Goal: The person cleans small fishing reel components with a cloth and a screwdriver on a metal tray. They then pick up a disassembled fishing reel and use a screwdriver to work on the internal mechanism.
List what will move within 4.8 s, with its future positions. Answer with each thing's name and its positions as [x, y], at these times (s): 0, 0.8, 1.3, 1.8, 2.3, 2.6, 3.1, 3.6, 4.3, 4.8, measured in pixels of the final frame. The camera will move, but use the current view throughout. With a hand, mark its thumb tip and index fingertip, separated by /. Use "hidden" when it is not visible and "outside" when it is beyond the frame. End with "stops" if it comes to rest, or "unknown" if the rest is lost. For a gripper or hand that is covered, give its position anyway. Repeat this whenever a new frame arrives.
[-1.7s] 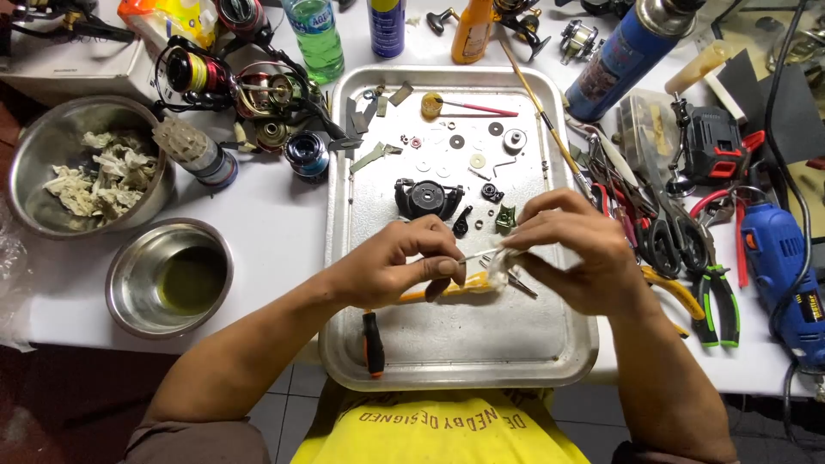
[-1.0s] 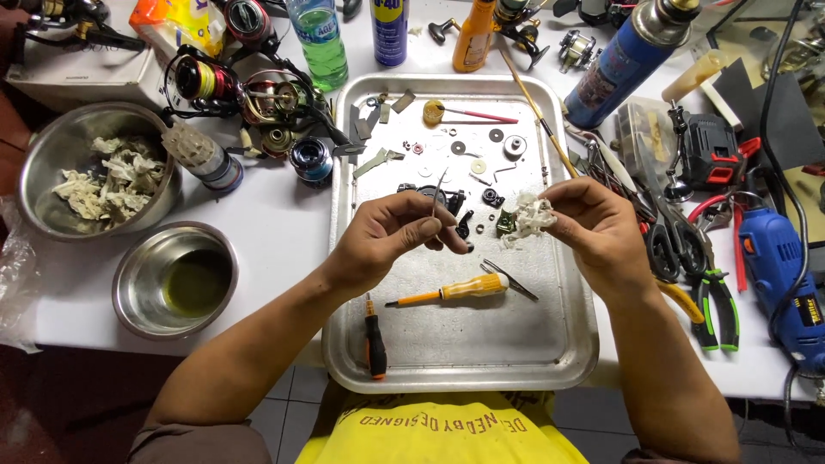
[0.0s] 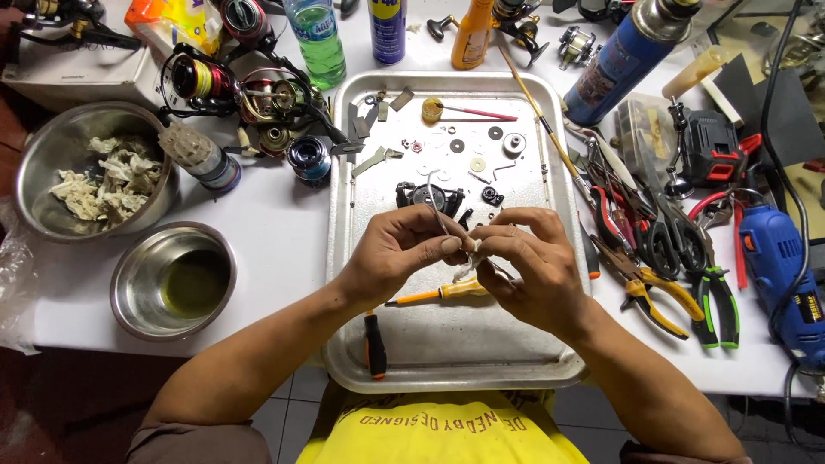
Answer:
crumpled white tissue: [472, 259] [468, 259] [524, 223] [495, 244] [570, 203] [536, 206] [507, 232] [500, 229] [496, 235] [510, 220]
curved bail wire with black end: [438, 215] [434, 225] [474, 233] [467, 251] [477, 277] [468, 255] [463, 231] [466, 240] [461, 253] [444, 232]
left hand: [457, 240]/[469, 232] [466, 255]/[462, 253] [450, 238]/[431, 268] [442, 236]/[463, 273] [451, 247]/[429, 292] [423, 203]/[414, 259] [442, 228]/[423, 261] [455, 252]/[439, 270] [462, 290]/[447, 289] [439, 237]/[454, 229]
right hand: [477, 247]/[474, 256] [475, 258]/[471, 271] [534, 230]/[541, 197] [495, 243]/[501, 234] [564, 200]/[571, 187] [538, 201]/[533, 185] [499, 233]/[497, 217] [494, 231]/[489, 220] [487, 237]/[481, 226] [516, 221]/[521, 209]

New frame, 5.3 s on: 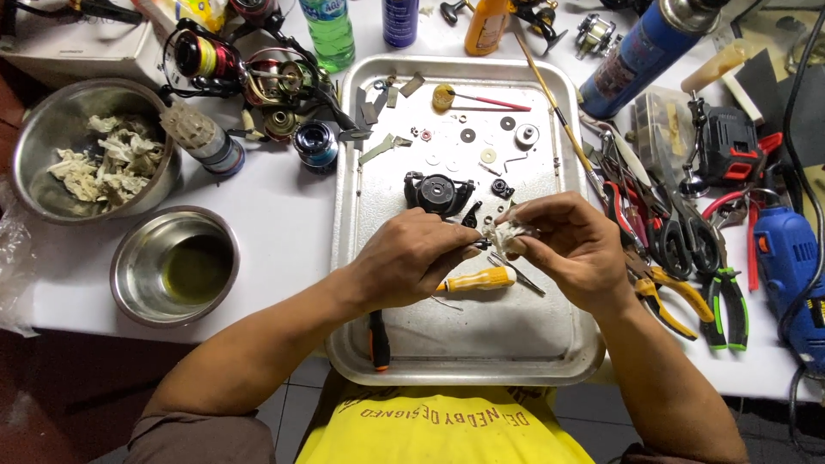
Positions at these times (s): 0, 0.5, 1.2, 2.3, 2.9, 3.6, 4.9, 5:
crumpled white tissue: [508, 238] [491, 242] [487, 256] [493, 242] [488, 248] [492, 266] [514, 247] [512, 245]
curved bail wire with black end: [445, 277] [448, 278] [447, 275] [442, 214] [466, 242] [459, 271] stops
left hand: [472, 250]/[484, 241] [473, 252]/[482, 243] [468, 252]/[476, 248] [449, 222]/[457, 226] [473, 249]/[475, 237] [478, 261]/[485, 247] [476, 253]/[493, 253] [475, 252]/[491, 254]
right hand: [513, 245]/[518, 215] [492, 252]/[491, 241] [490, 251]/[492, 252] [507, 251]/[503, 228] [512, 246]/[510, 221] [492, 261]/[488, 253] [504, 251]/[495, 239] [503, 256]/[498, 241]

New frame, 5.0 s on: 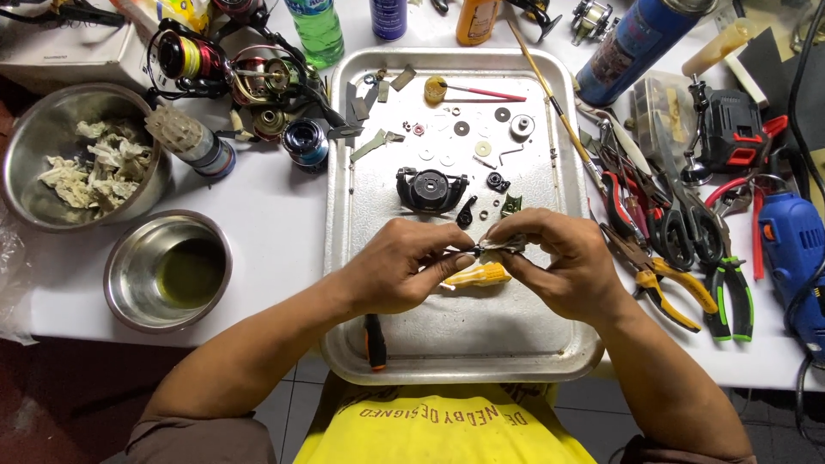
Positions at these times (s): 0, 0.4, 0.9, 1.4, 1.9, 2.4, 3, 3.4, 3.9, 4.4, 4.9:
crumpled white tissue: [505, 242] [496, 253] [487, 245] [482, 245] [478, 249] [476, 260] [481, 252] [480, 275] [501, 260] [486, 302] [519, 265]
curved bail wire with black end: [449, 267] [440, 276] [438, 272] [447, 260] [451, 255] [451, 261] [463, 266] [397, 199] [466, 234] [400, 320] [431, 284]
left hand: [467, 250]/[484, 252] [468, 247]/[481, 251] [464, 246]/[476, 246] [459, 246]/[471, 246] [461, 250]/[469, 254] [459, 257]/[462, 262] [465, 274]/[456, 282] [469, 259]/[458, 246] [475, 250]/[467, 243] [473, 306]/[453, 340] [428, 231]/[441, 271]
right hand: [497, 254]/[491, 238] [494, 260]/[484, 246] [493, 251]/[490, 243] [480, 245]/[480, 231] [481, 246]/[480, 238] [480, 251]/[478, 249] [480, 260]/[475, 267] [486, 253]/[491, 259] [499, 257]/[499, 246] [491, 341]/[481, 337] [495, 265]/[491, 257]

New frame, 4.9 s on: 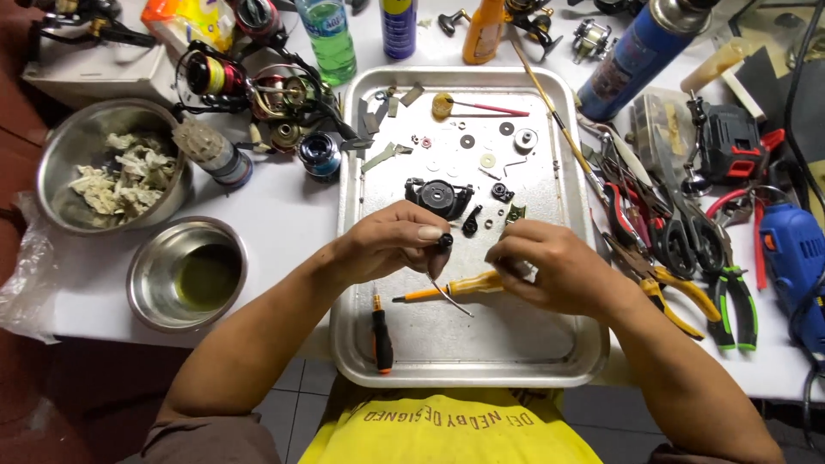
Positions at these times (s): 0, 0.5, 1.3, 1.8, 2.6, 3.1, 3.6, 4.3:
crumpled white tissue: [522, 269] [511, 325] stops
curved bail wire with black end: [438, 285] [446, 291] [467, 279] [489, 249] [490, 224] [500, 219] [502, 224] [467, 287]
left hand: [436, 235]/[447, 273] [443, 230]/[461, 270] [454, 220]/[479, 248] [460, 228]/[482, 242] [464, 236]/[484, 245] [469, 237]/[482, 230] [470, 245]/[485, 242] [458, 234]/[484, 231]
right hand: [500, 271]/[496, 262] [498, 279]/[487, 275] [521, 228]/[510, 216] [535, 212]/[517, 205] [509, 220]/[495, 216] [516, 211]/[503, 212] [499, 226]/[492, 221] [530, 209]/[529, 205]

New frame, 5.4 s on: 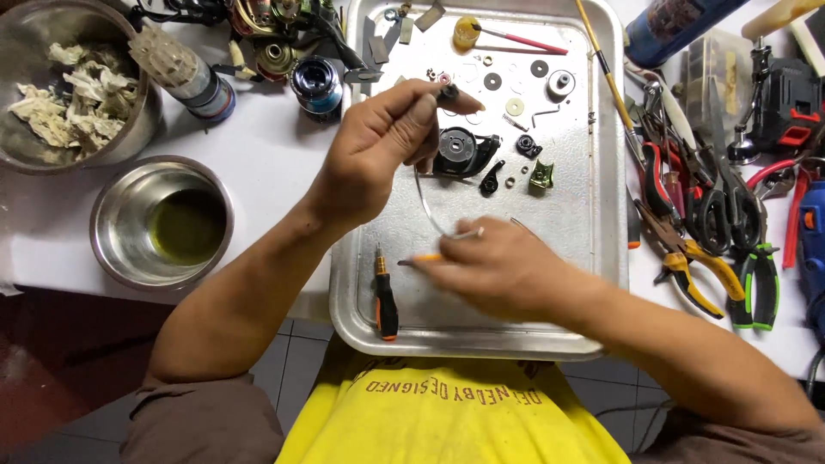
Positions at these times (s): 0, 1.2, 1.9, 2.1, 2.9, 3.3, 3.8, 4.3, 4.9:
curved bail wire with black end: [421, 200] [443, 273] [434, 276] [431, 275] [432, 270] [432, 265] [422, 259] stops
black and orange screwdriver: [385, 300] [618, 202] [610, 207] [608, 205] [602, 196] [604, 194] [601, 198] [616, 213] [608, 214]
left hand: [431, 108]/[471, 108] [497, 232]/[530, 244] [497, 238]/[532, 244] [495, 239]/[528, 247] [500, 233]/[519, 256] [497, 225]/[509, 256] [493, 228]/[504, 260] [495, 226]/[505, 259] [493, 235]/[514, 263]
right hand: [433, 270]/[414, 260] [596, 224]/[603, 191] [588, 229]/[591, 199] [584, 228]/[584, 197] [577, 221]/[579, 188] [575, 215]/[582, 183] [576, 221]/[584, 186] [571, 234]/[590, 201] [580, 240]/[577, 207]

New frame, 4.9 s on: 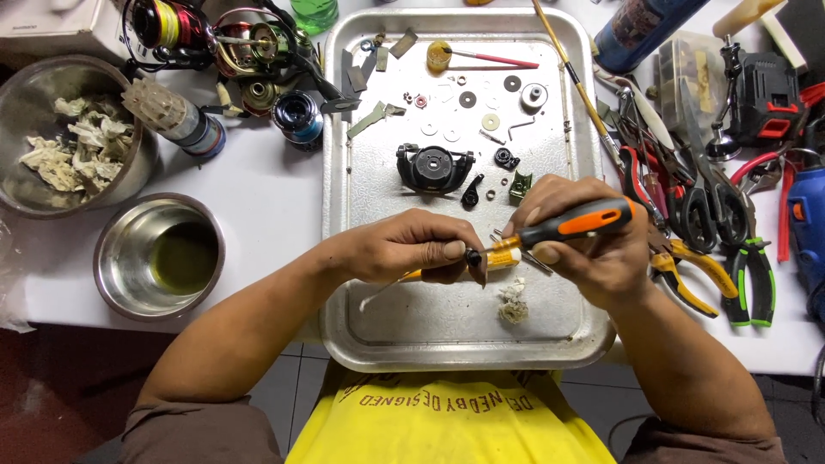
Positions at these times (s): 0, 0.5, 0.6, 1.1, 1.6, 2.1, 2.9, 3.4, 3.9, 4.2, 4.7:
curved bail wire with black end: [397, 280] [428, 280] [425, 280] [404, 287] [414, 277] [390, 279] [396, 276] [399, 279] stops
black and orange screwdriver: [563, 226] [595, 244] [588, 252] [566, 266] [571, 258] [568, 245] [567, 235] [569, 240] [565, 235] [563, 233] [572, 240]
left hand: [461, 251]/[486, 277] [451, 248]/[481, 256] [457, 245]/[485, 247] [460, 240]/[482, 244] [462, 240]/[482, 243] [461, 232]/[480, 246] [460, 224]/[486, 239] [459, 233]/[476, 249] [460, 233]/[480, 248] [461, 235]/[478, 249] [463, 238]/[481, 260]
right hand: [539, 252]/[535, 220] [562, 250]/[581, 228] [554, 260]/[569, 236] [524, 259]/[540, 246] [526, 261]/[534, 241] [529, 269]/[540, 222] [520, 243]/[539, 217] [517, 244]/[534, 227] [520, 240]/[534, 223] [522, 238]/[533, 221] [519, 248]/[535, 230]

